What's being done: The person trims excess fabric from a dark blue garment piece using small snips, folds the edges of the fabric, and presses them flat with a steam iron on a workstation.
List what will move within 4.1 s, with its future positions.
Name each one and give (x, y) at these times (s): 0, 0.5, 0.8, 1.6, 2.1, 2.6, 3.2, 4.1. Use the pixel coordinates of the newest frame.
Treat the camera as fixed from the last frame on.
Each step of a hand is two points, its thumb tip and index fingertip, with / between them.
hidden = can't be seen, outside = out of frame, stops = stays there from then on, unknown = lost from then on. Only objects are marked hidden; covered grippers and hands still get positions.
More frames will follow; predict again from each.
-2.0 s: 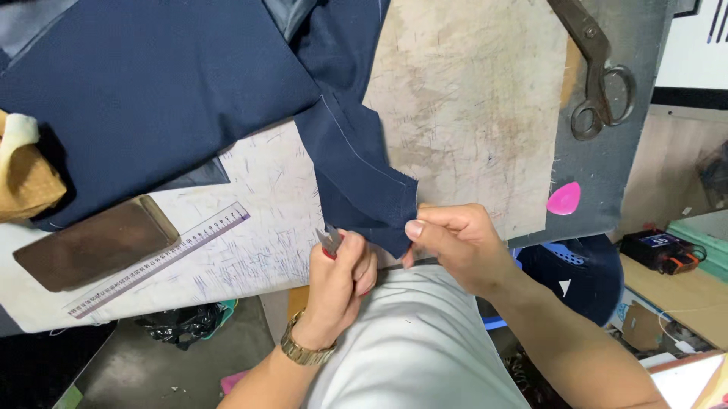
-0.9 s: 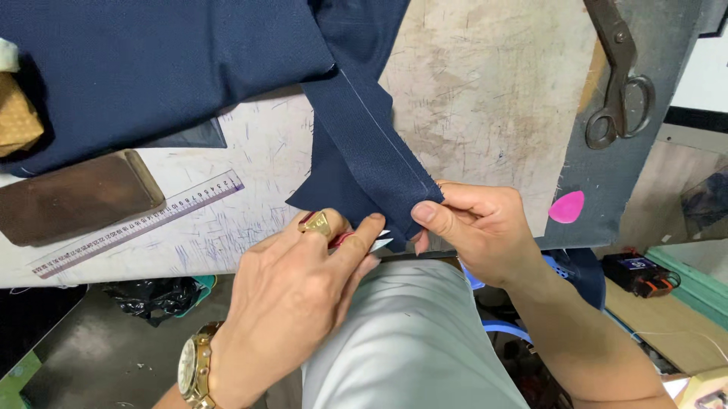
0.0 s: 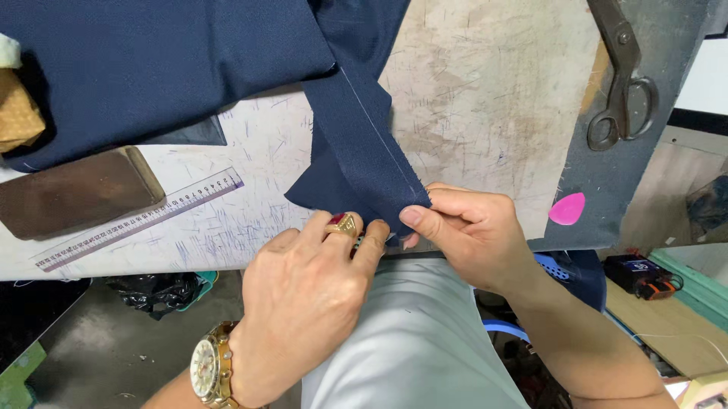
dark blue garment piece: (279, 66) (280, 63) (272, 67) (261, 65) stops
red thread snips: (357, 240) (372, 252) (333, 264) (333, 309) (331, 270) (305, 272) (387, 381) (369, 260)
left hand: (367, 255)/(375, 225) (380, 249)/(378, 222) (356, 251)/(359, 233) (364, 305)/(384, 280) (348, 263)/(347, 260) (333, 243)/(351, 246) (383, 354)/(414, 340) (368, 243)/(359, 238)
right hand: (406, 215)/(409, 240) (421, 193)/(414, 213) (407, 199)/(411, 231) (374, 202)/(388, 230) (367, 211)/(383, 231) (385, 195)/(397, 218) (385, 194)/(394, 214) (393, 193)/(409, 211)

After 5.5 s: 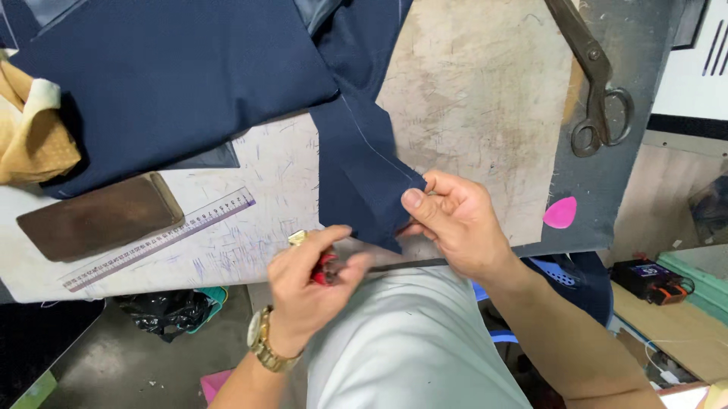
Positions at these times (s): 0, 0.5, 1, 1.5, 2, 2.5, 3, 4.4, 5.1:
dark blue garment piece: (279, 86) (270, 94) (271, 100) stops
red thread snips: (324, 268) (313, 271) (296, 284) (328, 315) (310, 293) (308, 293) (307, 292) stops
left hand: (353, 252)/(344, 241) (354, 252)/(341, 287) (336, 262)/(320, 289) (348, 312)/(345, 281) (340, 286)/(334, 263) (338, 282)/(329, 262) (337, 280)/(327, 260) (341, 281)/(325, 258) (345, 285)/(330, 260)
right hand: (409, 195)/(413, 207) (392, 218)/(392, 211) (380, 235)/(387, 223) (389, 238)/(407, 236) (381, 259)/(395, 256) (375, 261)/(389, 260) (372, 262)/(385, 261) (375, 250)/(389, 248) (376, 250)/(390, 250)

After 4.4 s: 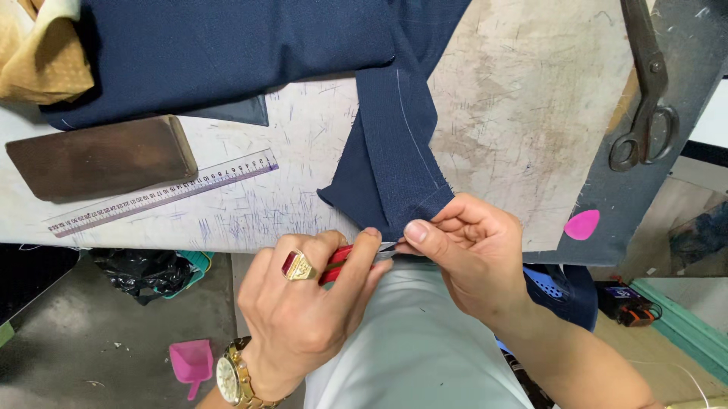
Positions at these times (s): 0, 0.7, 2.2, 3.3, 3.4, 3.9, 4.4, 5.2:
red thread snips: (344, 260) (346, 261) (342, 240) (383, 296) (380, 294) (379, 276) (413, 308) (380, 254)
left hand: (387, 260)/(372, 233) (392, 264)/(377, 236) (382, 234)/(368, 212) (400, 267)/(390, 255) (397, 263)/(385, 251) (358, 239)/(390, 227) (410, 287)/(407, 279) (388, 243)/(389, 241)
right hand: (412, 233)/(426, 233) (412, 233)/(426, 236) (413, 221)/(428, 223) (429, 207)/(435, 209) (430, 206)/(434, 205) (426, 216)/(437, 219) (426, 214)/(439, 210) (414, 224)/(431, 219)

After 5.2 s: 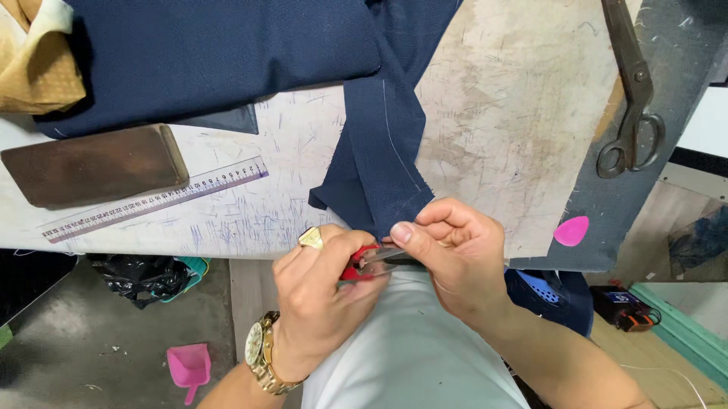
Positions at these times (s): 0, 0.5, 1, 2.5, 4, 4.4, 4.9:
dark blue garment piece: (316, 62) (317, 63) (314, 64) (316, 57) (314, 50) (314, 21) outside
red thread snips: (364, 262) (340, 270) (309, 246) (333, 243) (222, 192) (200, 220) (200, 220)
left hand: (372, 251)/(373, 249) (371, 263)/(370, 274) (352, 259)/(350, 264) (358, 229)/(365, 229) (237, 195)/(215, 174) (309, 134)/(317, 122) (349, 107)/(352, 117)
right hand: (400, 232)/(418, 227) (401, 224)/(415, 220) (374, 258)/(387, 240) (389, 231)/(393, 232) (485, 206)/(498, 186) (448, 188)/(442, 182) (437, 194)/(453, 174)

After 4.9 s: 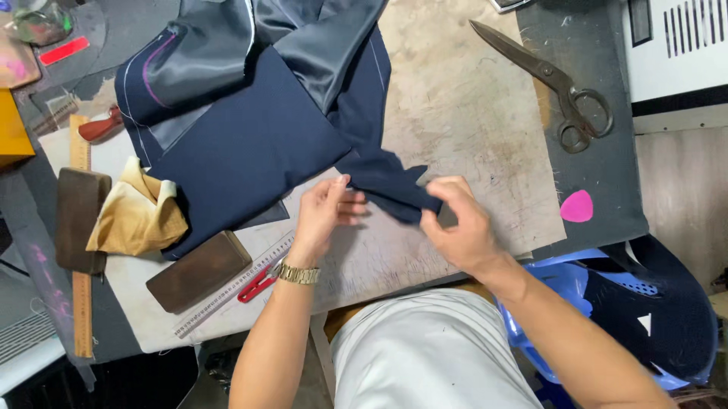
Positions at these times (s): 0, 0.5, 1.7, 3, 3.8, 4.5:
dark blue garment piece: (303, 119) (293, 129) (310, 145) (313, 144) (305, 138) (306, 141)
left hand: (341, 178)/(349, 183) (307, 175)/(314, 150) (383, 250)/(369, 235) (361, 215)/(370, 197) (317, 170)/(317, 180) (291, 143)/(287, 137)
right hand: (419, 213)/(421, 194) (421, 212)/(434, 199) (408, 218)/(403, 209) (377, 223)/(371, 210) (407, 90)/(403, 74) (330, 141)/(336, 124)

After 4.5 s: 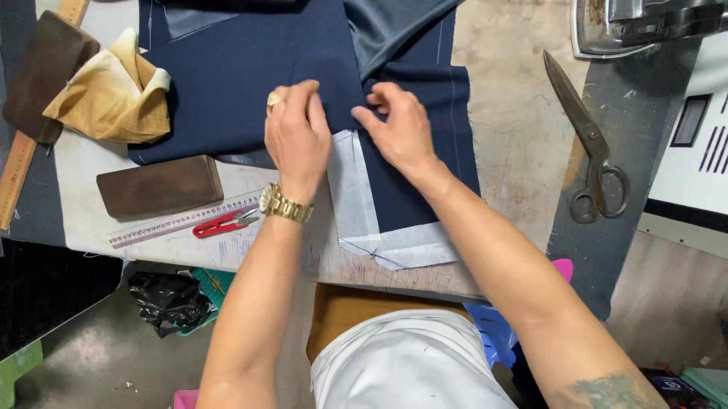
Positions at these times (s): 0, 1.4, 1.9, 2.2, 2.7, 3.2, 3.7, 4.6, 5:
steam iron: (637, 23) (637, 23) (637, 23) (637, 23) (637, 23) (638, 1) (482, 227) (372, 304) (339, 253)
left hand: (318, 98)/(317, 89) (335, 151)/(329, 151) (347, 184)/(355, 163) (372, 200)/(385, 186) (354, 200)/(350, 176) (365, 217)/(354, 183) (348, 218)/(339, 194) (176, 189)/(161, 166) (175, 185)/(159, 164)
right hand: (356, 114)/(370, 98) (354, 173)/(353, 154) (362, 213)/(357, 196) (361, 207)/(354, 186) (547, 81)/(575, 48) outside (493, 162)/(514, 179) (391, 284)/(421, 282) (364, 200)/(397, 212)

